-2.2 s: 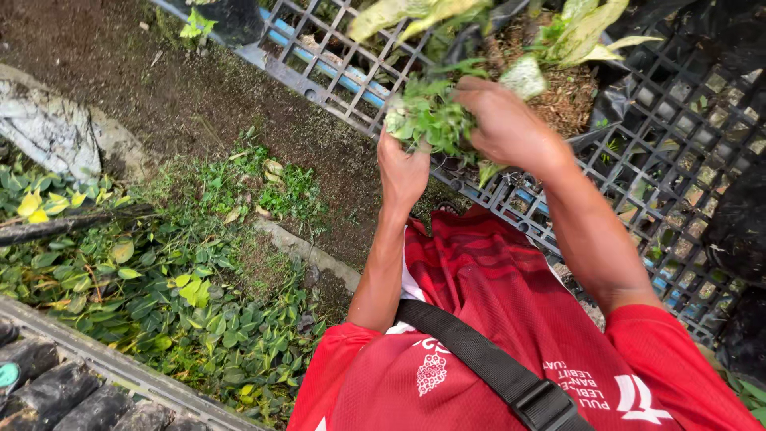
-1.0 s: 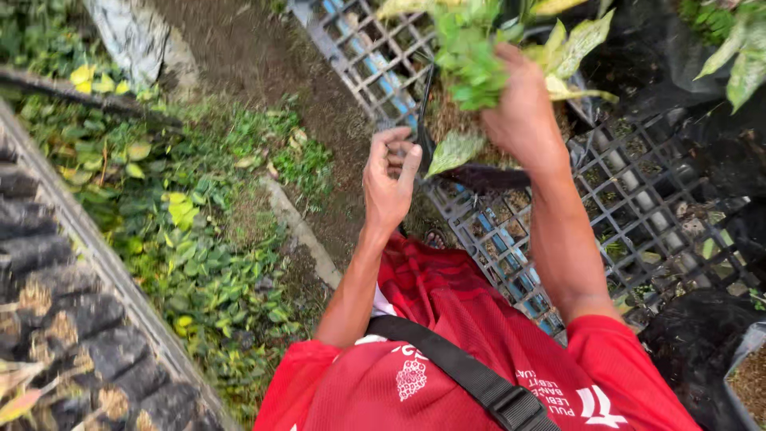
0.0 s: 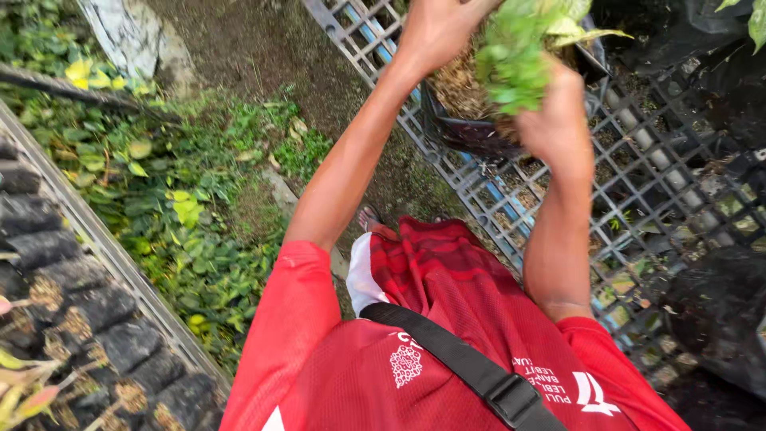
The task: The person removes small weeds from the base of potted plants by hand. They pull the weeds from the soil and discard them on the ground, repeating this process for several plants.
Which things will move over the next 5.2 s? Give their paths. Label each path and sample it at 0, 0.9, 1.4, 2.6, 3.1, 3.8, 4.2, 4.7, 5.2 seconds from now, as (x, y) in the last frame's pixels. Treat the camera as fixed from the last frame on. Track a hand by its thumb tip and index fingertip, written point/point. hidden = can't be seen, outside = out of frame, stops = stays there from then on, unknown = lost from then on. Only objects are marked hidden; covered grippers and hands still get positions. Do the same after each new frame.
leafy bunch of green weeds: (515, 62) (497, 67) hidden hidden hidden hidden hidden hidden hidden
small tuft of green weeds: hidden hidden hidden hidden (578, 69) (602, 44) outside (556, 40) (560, 24)
left hand: outside/(470, 4) (374, 129)/(380, 124) (318, 175)/(322, 171) (627, 72)/outside (591, 120)/(599, 85) (595, 135)/(611, 112) (588, 140)/(609, 106) (583, 144)/(608, 106) (581, 140)/(607, 100)
right hand: (510, 93)/(509, 69) (462, 98)/(475, 81) (324, 199)/(322, 185) (750, 34)/(759, 30) (592, 88)/(578, 58) (619, 32)/(601, 26) (599, 28)/(593, 20) (594, 59)/(583, 41) (594, 38)/(588, 23)

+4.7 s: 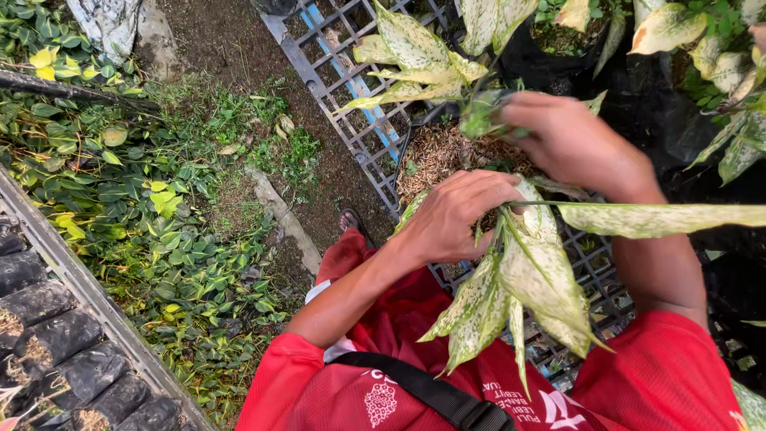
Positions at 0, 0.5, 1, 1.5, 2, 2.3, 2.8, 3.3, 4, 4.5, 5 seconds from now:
variegated plant in wide black polybag: (473, 162) (473, 162) (473, 162) (473, 162) (473, 162) (473, 162) (473, 162) (490, 155) (276, 29) (331, 50) (331, 50)
bushy speckled plant in black polybag: (736, 141) (736, 141) (736, 141) (736, 141) (736, 141) (736, 141) (736, 141) (736, 141) (736, 141) (736, 141) (579, 190)
small tuft of green weeds: (482, 115) (492, 96) (477, 108) (392, 167) (312, 222) hidden hidden hidden hidden hidden hidden
left hand: (493, 227)/(517, 197) (493, 221)/(517, 190) (499, 224)/(515, 191) (461, 208)/(460, 155) (131, 178)/(114, 154) (122, 182)/(113, 165) (447, 158)/(428, 170) (433, 157)/(422, 154) (220, 73)/(234, 96) (295, 151)/(309, 168) (316, 187)/(328, 201)
right hand: (516, 141)/(507, 122) (523, 118)/(519, 101) (466, 133)/(469, 119) (611, 150)/(602, 140) (297, 220)/(298, 213) (219, 193)/(205, 167) (628, 209)/(625, 217) (573, 185)/(568, 180) outside (625, 131)/(649, 126) (500, 187)/(504, 200)

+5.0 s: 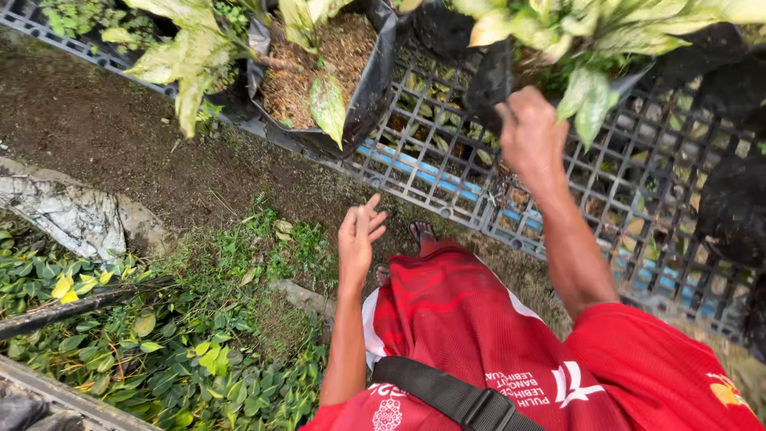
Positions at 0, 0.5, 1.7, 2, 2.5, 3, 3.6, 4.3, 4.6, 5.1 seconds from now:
bushy speckled plant in black polybag: (563, 57) (534, 135) stops
bunch of round-leaved green weeds: hidden (557, 141) (566, 136) (628, 154) (551, 172) (516, 158) (546, 168) (627, 168) (557, 199) (586, 161)
left hand: (360, 208)/(375, 216) (489, 212)/(489, 210) (560, 131)/(590, 111) (532, 197)/(532, 179) (525, 178)/(542, 160) (516, 159)/(529, 150) (505, 169)/(513, 160) (480, 201)/(450, 179) (450, 194)/(435, 182) (546, 168)/(491, 128)
right hand: (501, 106)/(511, 114) (556, 201)/(555, 200) (540, 155)/(551, 130) (607, 167)/(612, 162) (538, 185)/(547, 149) (514, 165)/(525, 150) (533, 155)/(535, 137) (591, 163)/(591, 152) (568, 187)/(555, 176) (582, 164)/(568, 143)

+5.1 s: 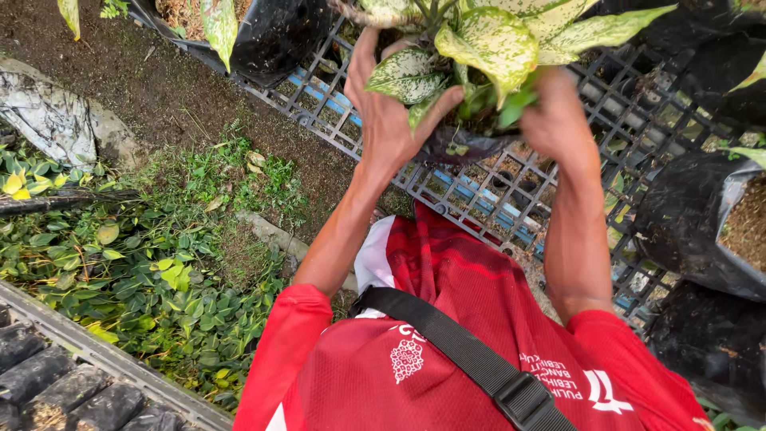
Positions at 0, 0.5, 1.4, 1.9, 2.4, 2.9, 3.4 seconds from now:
bushy speckled plant in black polybag: (452, 66) (452, 66) (452, 66) (452, 66) (467, 57) (443, 64) (452, 58)
bunch of round-leaved green weeds: (512, 103) (503, 100) (629, 94) (588, 106) (549, 116) (514, 126) (565, 152)
left hand: (463, 95)/(410, 36) (454, 60)/(391, 7) (496, 153)/(427, 102) (541, 151)/(536, 105) (456, 112)/(452, 112) (357, 10)/(356, 6) (497, 115)/(516, 91)
right hand: (513, 111)/(503, 85) (476, 121)/(482, 92) (601, 95)/(609, 75) outside outside (458, 138)/(465, 131) (544, 150)/(547, 142)

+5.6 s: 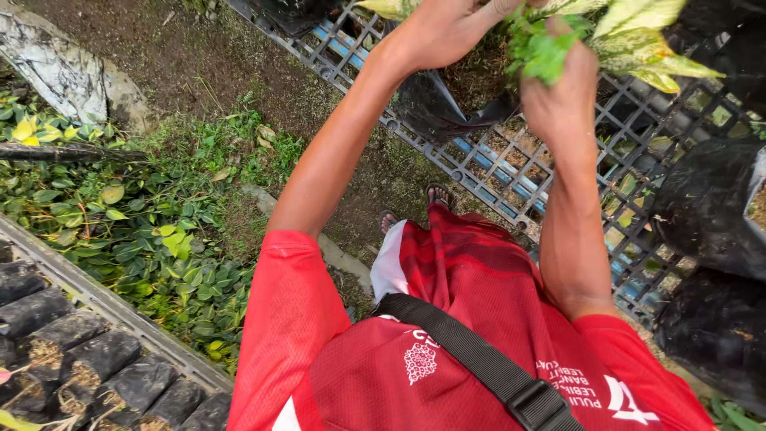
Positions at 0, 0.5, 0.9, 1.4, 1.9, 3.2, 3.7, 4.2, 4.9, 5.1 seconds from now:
bushy speckled plant in black polybag: (473, 57) (473, 57) (473, 57) (473, 57) (473, 57) (473, 57) (497, 38) (472, 16) outside outside
bunch of round-leaved green weeds: (542, 50) (512, 74) (517, 61) (531, 49) (546, 37) (638, 116) (690, 20) (512, 42) (560, 17) (587, 37)
right hand: (524, 49)/(521, 33) (497, 56)/(506, 48) (503, 55)/(507, 49) (505, 27)/(516, 12) (514, 42)/(531, 15) (599, 94)/(614, 83) (641, 26)/(634, 11) (505, 69)/(497, 49) (533, 39)/(528, 19) (558, 34)/(567, 10)

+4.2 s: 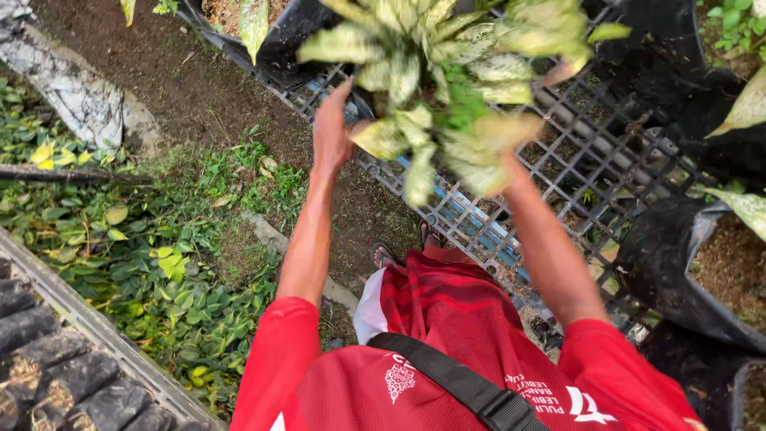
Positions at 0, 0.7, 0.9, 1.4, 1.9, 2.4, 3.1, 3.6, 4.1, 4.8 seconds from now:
bushy speckled plant in black polybag: (429, 86) (445, 74) (445, 74) (445, 74) (445, 74) (445, 74) (445, 74) (445, 74) (445, 74) outside
bunch of round-leaved green weeds: (464, 108) (503, 91) (522, 109) (536, 66) (491, 55) (469, 65) (434, 171) (241, 190) hidden hidden
left hand: (368, 121)/(348, 80) (520, 139)/(522, 127) (500, 90)/(523, 62) (465, 54)/(493, 31) unknown
right hand: (459, 129)/(453, 113) (481, 107)/(478, 91) (499, 105)/(506, 87) (514, 61)/(521, 45) (485, 69)/(483, 51) (451, 73)/(463, 53) (408, 191)/(410, 175) (273, 228)/(274, 207) (514, 121)/(517, 108) (445, 74)/(488, 40)

